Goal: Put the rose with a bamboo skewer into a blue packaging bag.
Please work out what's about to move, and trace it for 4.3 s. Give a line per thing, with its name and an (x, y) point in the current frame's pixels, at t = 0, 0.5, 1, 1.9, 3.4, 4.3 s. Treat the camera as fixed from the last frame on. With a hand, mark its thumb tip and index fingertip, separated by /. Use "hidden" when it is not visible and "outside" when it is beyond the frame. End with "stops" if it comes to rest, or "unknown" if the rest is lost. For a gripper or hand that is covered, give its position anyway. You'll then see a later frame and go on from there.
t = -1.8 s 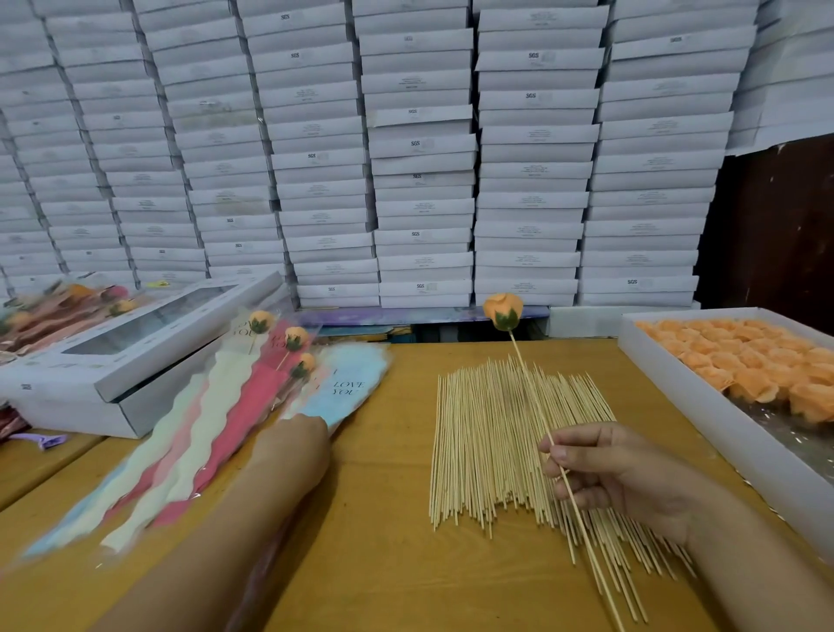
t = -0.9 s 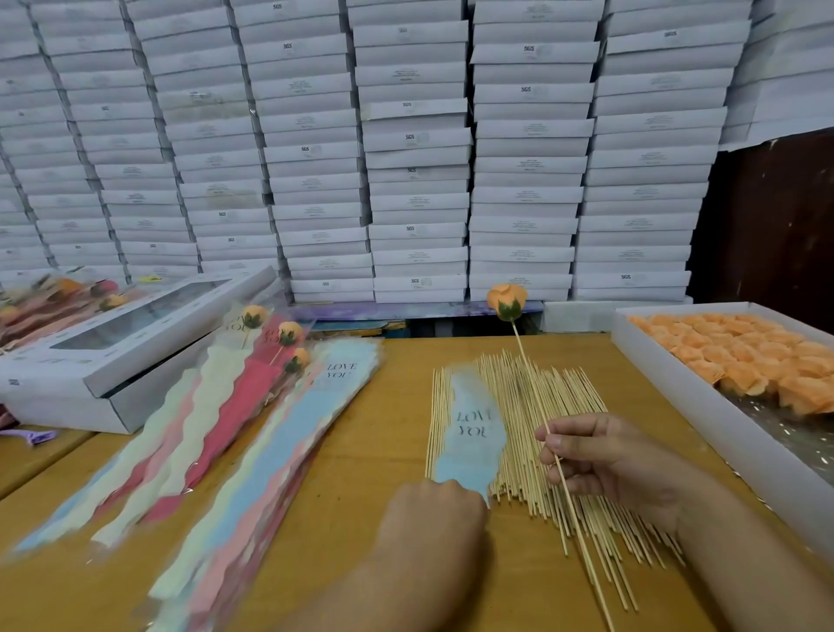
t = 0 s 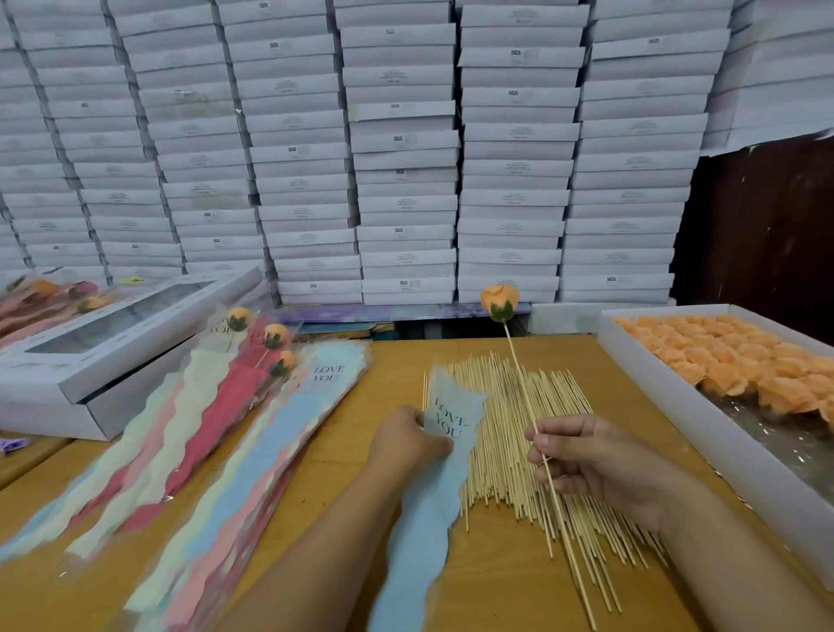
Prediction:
orange rose on a bamboo skewer: (499, 302) (538, 297) (542, 302) (500, 303) (634, 160) (653, 122)
blue LOVE YOU packaging bag: (427, 508) (487, 523) (489, 531) (476, 548) (467, 549) (470, 552)
left hand: (449, 440)/(434, 435) (492, 471)/(497, 451) (499, 494)/(509, 473) (487, 453)/(501, 462) (510, 477)/(491, 458) (515, 486)/(499, 466)
right hand: (532, 449)/(518, 440) (535, 443)/(523, 428) (539, 437)/(526, 424) (522, 457)/(509, 448) (569, 312)/(566, 306) (564, 291)/(559, 286)

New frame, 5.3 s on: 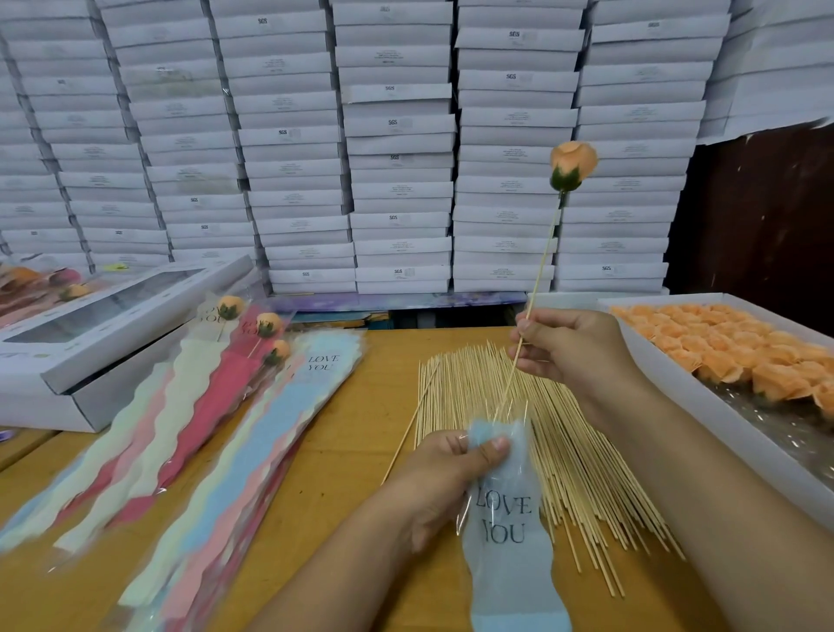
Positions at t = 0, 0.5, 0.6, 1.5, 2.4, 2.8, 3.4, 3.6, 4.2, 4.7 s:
orange rose on a bamboo skewer: (572, 166) (541, 178) (548, 168) (606, 91) (550, 147) (545, 195) (509, 240) (549, 242) (509, 299) (484, 354)
blue LOVE YOU packaging bag: (508, 541) (501, 539) (503, 535) (476, 537) (477, 529) (491, 538) stops
left hand: (507, 444)/(514, 460) (505, 430)/(518, 447) (491, 415)/(518, 439) (496, 441)/(485, 433) (468, 406)/(489, 427) (507, 454)/(499, 430) (498, 446)/(491, 435) (513, 464)/(504, 451) (516, 457)/(510, 448) (508, 451)/(505, 444)
right hand: (519, 325)/(515, 321) (499, 380)/(491, 377) (503, 378)/(495, 379) (528, 322)/(520, 322) (507, 374)/(501, 379) (489, 380)/(488, 383) (479, 384)/(474, 396) (520, 333)/(510, 339) (493, 367)/(486, 384) (476, 400)/(467, 414)

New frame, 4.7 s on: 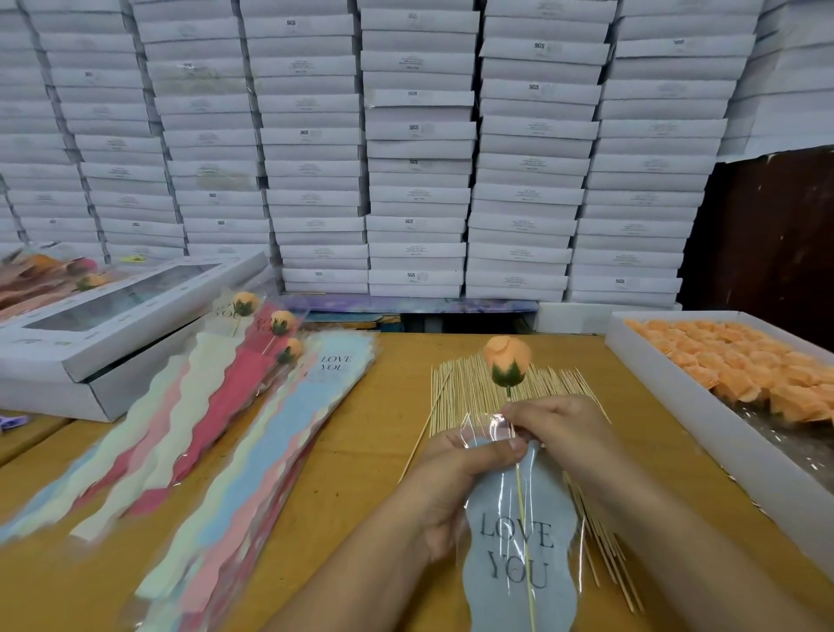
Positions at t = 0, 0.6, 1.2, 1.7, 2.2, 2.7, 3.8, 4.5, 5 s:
orange rose on a bamboo skewer: (507, 361) (523, 379) (521, 433) (519, 450) (496, 490) (490, 520) (529, 368) (586, 322) (486, 250)
blue LOVE YOU packaging bag: (519, 547) (512, 549) (510, 553) (508, 550) (480, 550) (478, 552) (513, 490) (539, 450) (453, 380)
left hand: (530, 460)/(529, 452) (539, 464)/(516, 447) (533, 479)/(532, 460) (524, 443)/(524, 445) (482, 422)/(503, 438) (469, 409)/(487, 413) (530, 467)/(529, 472) (537, 494)/(538, 487) (448, 413)/(448, 412)
right hand: (498, 407)/(489, 420) (505, 405)/(507, 407) (520, 412)/(515, 406) (523, 397)/(504, 425) (492, 427)/(482, 418) (517, 398)/(525, 367) (515, 433)/(504, 439) (546, 418)/(533, 411) (578, 403)/(557, 406)

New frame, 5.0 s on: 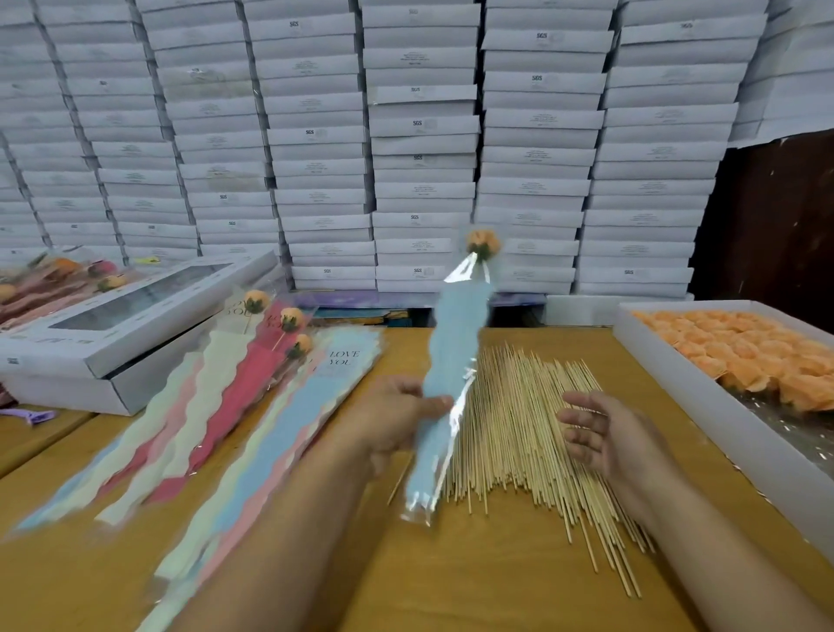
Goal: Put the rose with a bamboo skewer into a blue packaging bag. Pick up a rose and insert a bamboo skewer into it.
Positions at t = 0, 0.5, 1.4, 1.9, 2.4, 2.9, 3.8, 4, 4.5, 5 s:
orange rose on a bamboo skewer: (483, 244) (271, 294) (277, 313) stops
blue LOVE YOU packaging bag: (451, 371) (234, 366) (219, 390) stops
orange rose head: hidden hidden hidden outside outside (784, 400) (640, 381) (525, 425) (478, 417) (427, 388)
left hand: (449, 404)/(449, 404) (226, 415)/(207, 397) (344, 367)/(340, 351) (429, 424)/(419, 432) (423, 435)/(407, 443) unknown
right hand: (579, 393)/(559, 397) (561, 410)/(543, 402) (562, 411)/(545, 399) (565, 412)/(546, 402) (640, 383)/(630, 399) unknown

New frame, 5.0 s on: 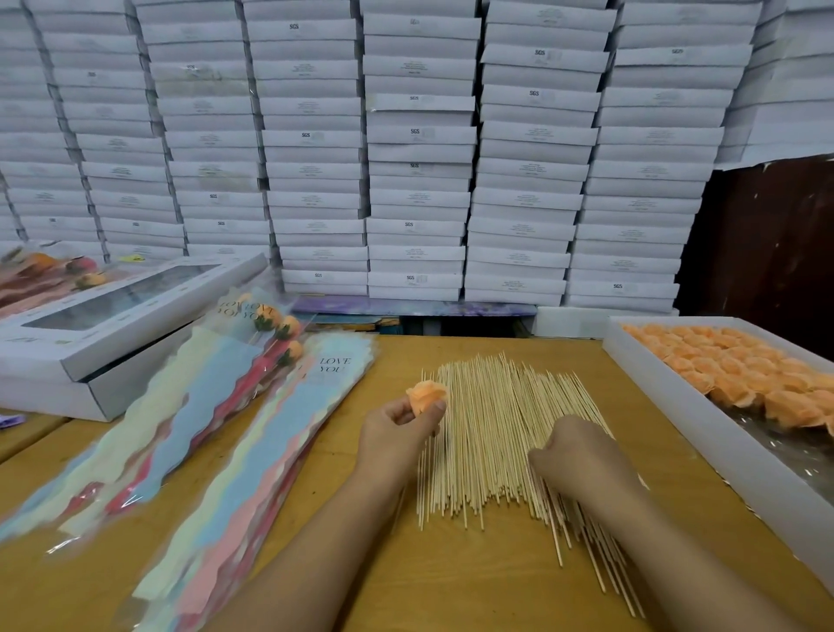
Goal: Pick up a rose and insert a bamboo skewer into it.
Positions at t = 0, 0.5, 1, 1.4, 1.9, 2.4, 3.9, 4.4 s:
orange rose head: (426, 399) (429, 398) (407, 387) (389, 387) (390, 387) (399, 389) (402, 392) (405, 392)
bamboo skewer: hidden hidden (585, 437) (569, 453) (543, 455) (545, 462) (553, 467) (553, 482)
left hand: (440, 397)/(439, 400) (438, 399)/(440, 399) (422, 395)/(430, 394) (402, 385)/(414, 392) (402, 385)/(413, 391) (410, 390)/(423, 396) stops
right hand: (540, 453)/(559, 460) (555, 452)/(591, 463) (606, 453)/(597, 468) (609, 474)/(589, 463) (603, 481)/(581, 471) (587, 490)/(593, 499) (598, 480)/(600, 513) (587, 493)/(578, 517)

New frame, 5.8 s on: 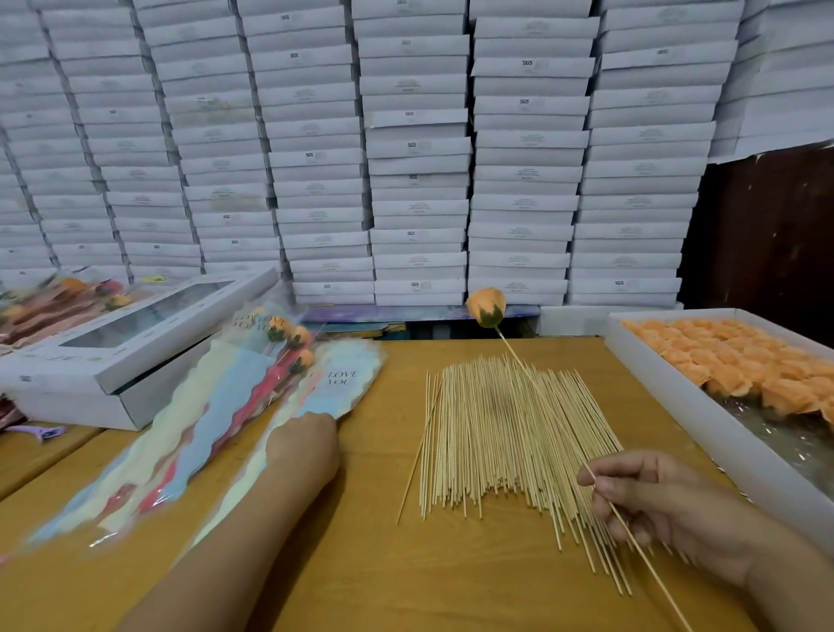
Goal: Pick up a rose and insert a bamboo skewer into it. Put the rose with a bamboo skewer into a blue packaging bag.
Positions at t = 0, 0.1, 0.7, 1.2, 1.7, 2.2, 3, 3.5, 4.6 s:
orange rose head: (486, 306) (488, 305) (488, 306) (489, 304) (489, 304) (490, 302) (499, 295) (503, 294) (529, 263)
bamboo skewer: (582, 463) (585, 465) (587, 465) (586, 465) (587, 465) (587, 466) (592, 462) (593, 459) (558, 401)
blue LOVE YOU packaging bag: (326, 403) (337, 395) (340, 398) (340, 391) (339, 397) (348, 392) (475, 532) (463, 510) (522, 483)
left hand: (320, 428)/(322, 429) (314, 425)/(322, 431) (321, 416)/(322, 424) (318, 408)/(312, 419) (334, 410)/(310, 426) (324, 398)/(326, 410) (552, 499)/(505, 476) (488, 439)/(452, 422) (511, 425)/(511, 421)
right hand: (594, 496)/(575, 492) (594, 495)/(574, 489) (593, 493)/(573, 489) (593, 494)/(572, 484) (595, 492)/(572, 484) (597, 494)/(572, 481) (598, 484)/(573, 470) (600, 488)/(573, 468) (553, 404)/(539, 399)

